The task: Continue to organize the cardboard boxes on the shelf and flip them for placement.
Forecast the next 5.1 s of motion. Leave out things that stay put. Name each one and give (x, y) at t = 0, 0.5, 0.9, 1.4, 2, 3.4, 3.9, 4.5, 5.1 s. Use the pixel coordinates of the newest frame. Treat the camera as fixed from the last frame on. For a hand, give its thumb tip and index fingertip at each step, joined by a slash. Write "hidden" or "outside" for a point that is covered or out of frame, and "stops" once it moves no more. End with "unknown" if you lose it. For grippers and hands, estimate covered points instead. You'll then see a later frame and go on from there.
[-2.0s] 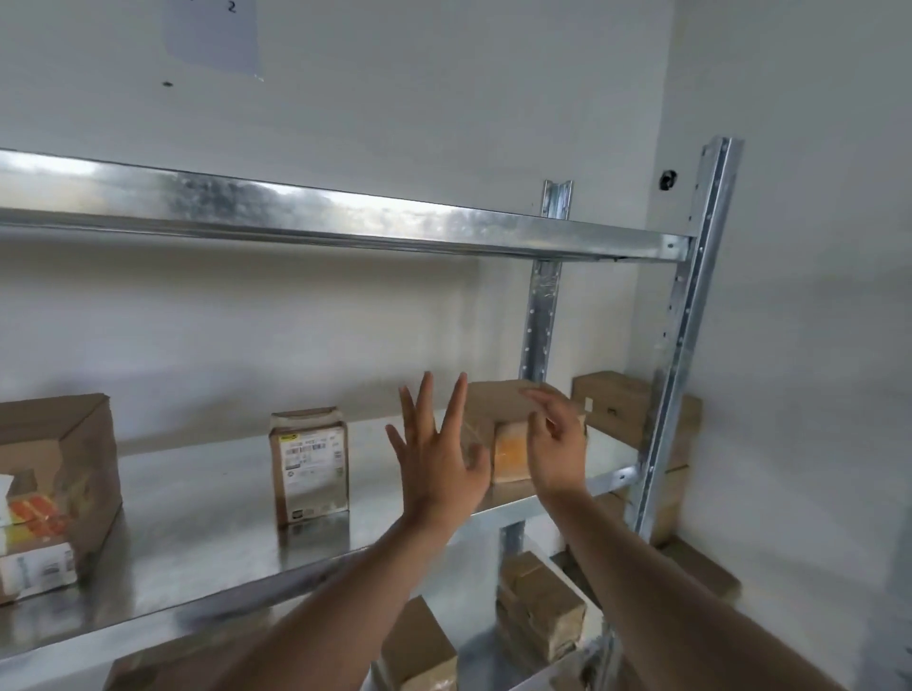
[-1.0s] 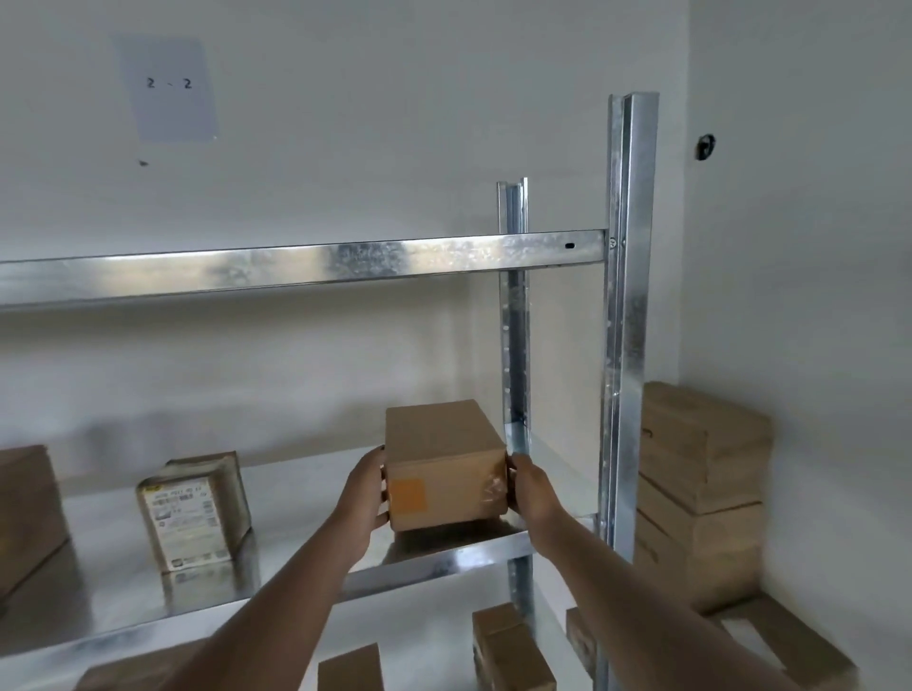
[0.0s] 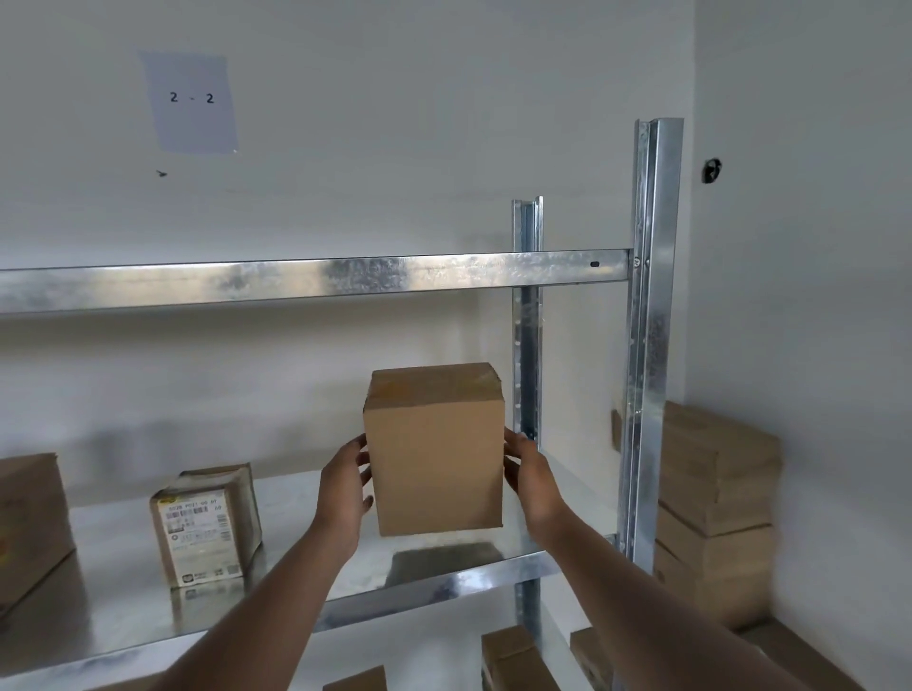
brown box with orange sticker and label marked 7786: (435, 450) (441, 450) (441, 452) (443, 457) (445, 505) stops
narrow crumpled taped box with white label: (516, 661) (516, 661) (516, 661) (516, 661) (516, 661) outside outside stops
left hand: (360, 446)/(383, 433) (373, 433)/(377, 420) (390, 440)/(383, 413) (411, 483)/(385, 439) outside outside outside outside outside
right hand: (516, 428)/(488, 433) (510, 420)/(488, 420) (491, 432)/(491, 414) (491, 453)/(484, 445) outside outside outside outside outside

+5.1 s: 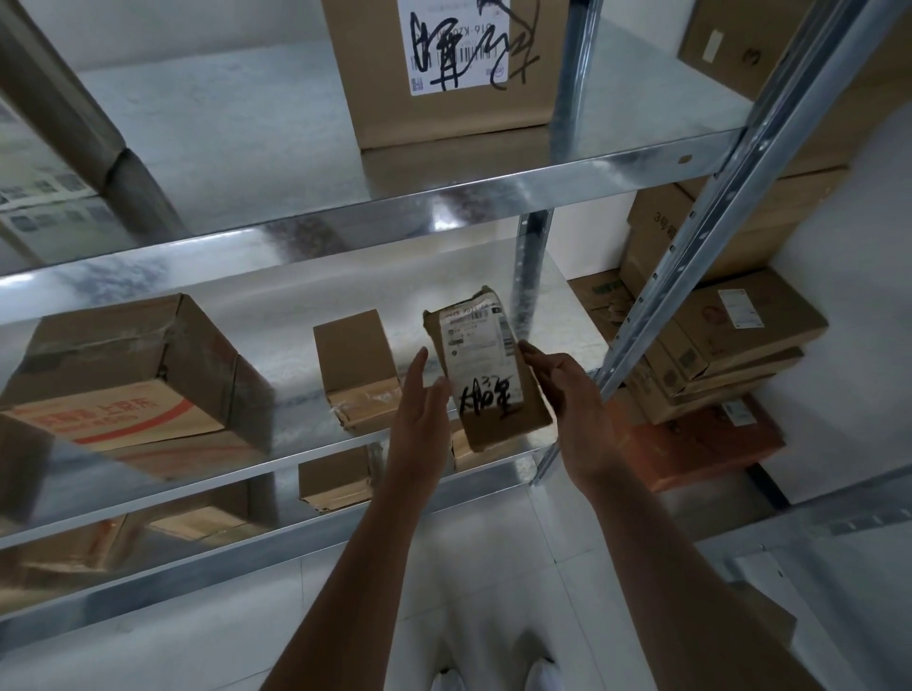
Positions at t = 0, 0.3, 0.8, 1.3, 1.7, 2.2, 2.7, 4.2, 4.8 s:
narrow crumpled taped box with white label: (487, 370) (497, 368) (529, 325) (536, 305) (539, 312) stops
small brown box with white scribbled label: (356, 368) (356, 368) (356, 368) (356, 368) (356, 368) (357, 368) (311, 357) (293, 374) (398, 333)
left hand: (448, 370)/(439, 351) (474, 373)/(467, 346) (524, 351)/(510, 343) (536, 342)/(522, 325) (365, 417)/(348, 360) (338, 415)/(317, 387) (278, 418)/(279, 382) (253, 384)/(239, 344) (377, 343)/(378, 322)
right hand: (552, 365)/(520, 365) (560, 371)/(538, 361) (560, 340)/(551, 320) (554, 337)/(564, 310) (512, 396)/(498, 392) (382, 403)/(371, 383) (352, 413)/(330, 376) (301, 382)/(316, 345) (420, 341)/(420, 330)

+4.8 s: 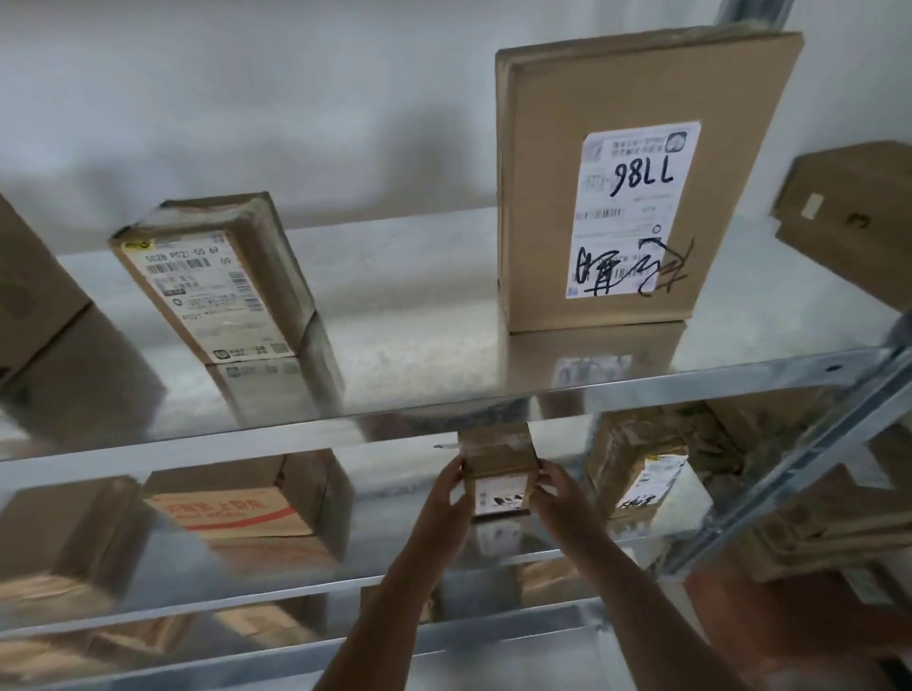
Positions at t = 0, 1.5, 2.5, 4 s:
small brown box with white scribbled label: (499, 470) (521, 463) stops
cardboard box with red printing: (242, 494) (254, 528) (209, 544) (224, 518)
left hand: (481, 483)/(483, 460) (95, 549)/(131, 557) outside/(45, 574) (80, 577)/(75, 537)
right hand: (525, 487)/(522, 471) (259, 537)/(250, 542) (248, 554)/(218, 551) (243, 534)/(221, 517)

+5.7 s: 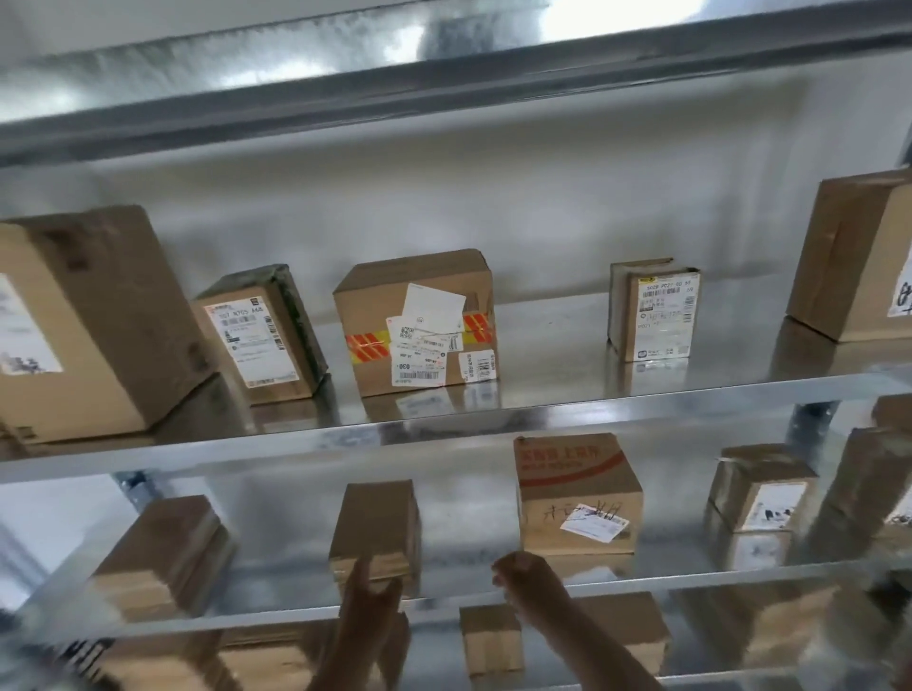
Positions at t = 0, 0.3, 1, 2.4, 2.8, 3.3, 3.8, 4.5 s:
flat brown box with blue-white label and bold scribble: (375, 530) (375, 530) (363, 548) (274, 452) (274, 507) (259, 504) (258, 600) (336, 529)
right hand: (499, 572)/(493, 584) (429, 538)/(428, 540) (385, 566)/(379, 559) (347, 492)/(355, 426) (377, 463)/(356, 427) (350, 505)/(332, 450) (320, 592)/(318, 566) (350, 540)/(349, 529)

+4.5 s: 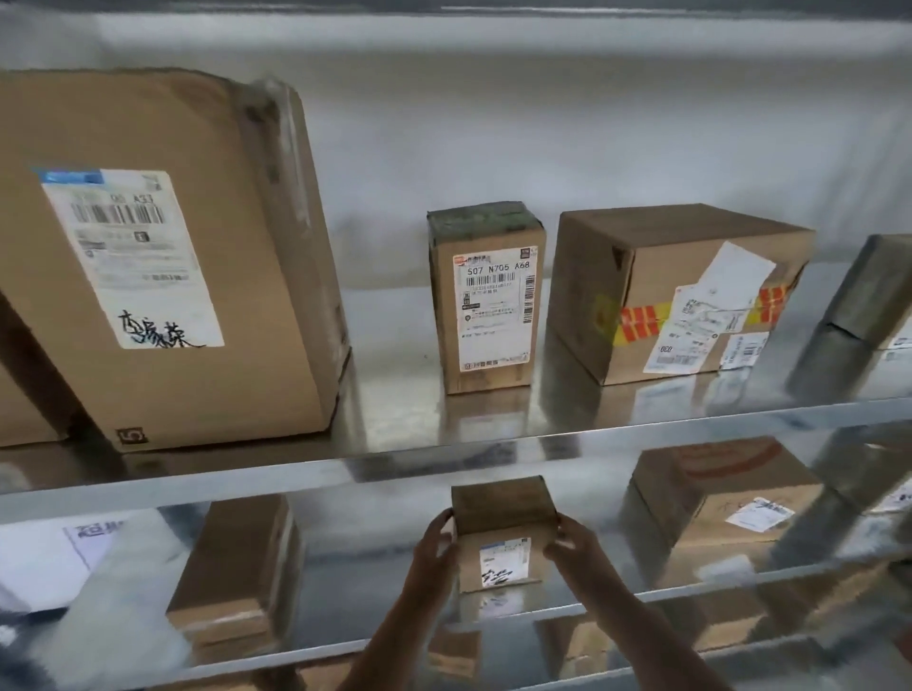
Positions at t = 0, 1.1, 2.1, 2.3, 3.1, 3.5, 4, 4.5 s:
slim taped box with blue-white label: (232, 567) (232, 567) (327, 666) (400, 667) (552, 575) (571, 620) (544, 625) (289, 600)
left hand: (467, 545)/(458, 517) (183, 604)/(157, 591) outside outside outside/(354, 647) outside unknown
right hand: (545, 550)/(534, 536) (313, 600)/(305, 590) outside outside outside outside unknown

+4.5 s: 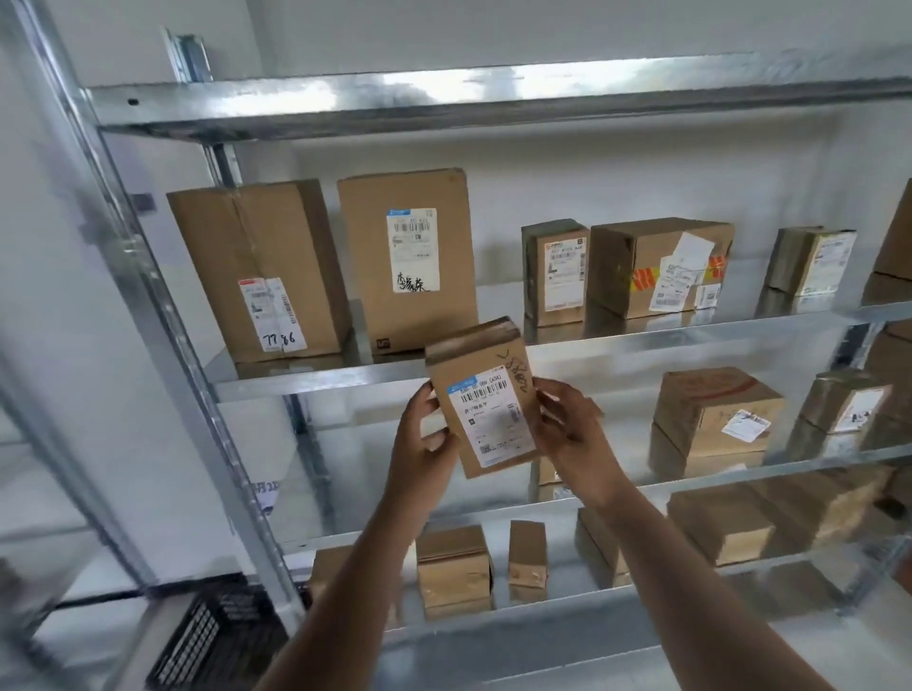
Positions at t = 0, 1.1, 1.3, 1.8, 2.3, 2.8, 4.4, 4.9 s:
slim taped box with blue-white label: (486, 398) (386, 464) stops
brown box with 6166 sticker: (333, 573) (333, 573) (333, 573) (333, 573) (333, 573) (349, 584) (371, 581) (376, 573)
left hand: (466, 421)/(441, 383) (350, 484)/(352, 455) (337, 503)/(324, 482) (294, 610)/(290, 608) (331, 611)/(323, 589) (332, 599)/(302, 589) (341, 627)/(340, 599) (328, 629)/(340, 619)
right hand: (530, 409)/(527, 383) (374, 473)/(388, 446) (389, 481)/(417, 446) (383, 568)/(390, 546) (379, 604)/(384, 589) (387, 579)/(390, 559) (408, 610)/(407, 581) (414, 597)/(408, 586)

